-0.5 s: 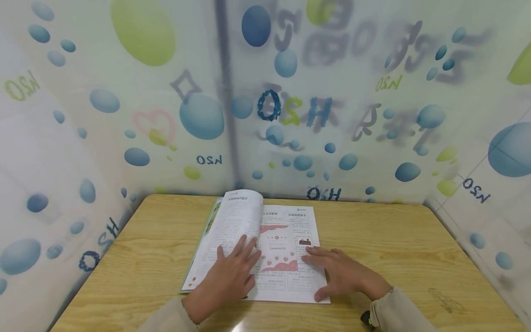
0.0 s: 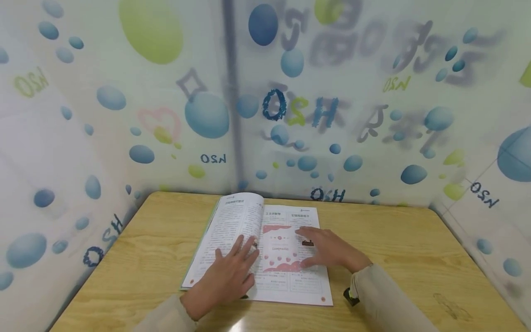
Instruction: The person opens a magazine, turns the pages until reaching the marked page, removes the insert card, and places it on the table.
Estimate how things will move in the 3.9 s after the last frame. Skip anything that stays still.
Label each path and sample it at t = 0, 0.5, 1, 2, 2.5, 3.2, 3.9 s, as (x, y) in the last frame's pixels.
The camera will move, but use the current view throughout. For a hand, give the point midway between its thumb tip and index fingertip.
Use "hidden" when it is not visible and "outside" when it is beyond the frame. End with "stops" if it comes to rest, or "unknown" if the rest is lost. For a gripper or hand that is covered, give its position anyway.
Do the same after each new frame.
pink and white insert card: (281, 249) (281, 249) (282, 248) (283, 251) (301, 263) (349, 247) (361, 253)
right hand: (293, 248) (284, 243) (284, 243) (286, 236) (301, 232) (352, 219) (365, 230)

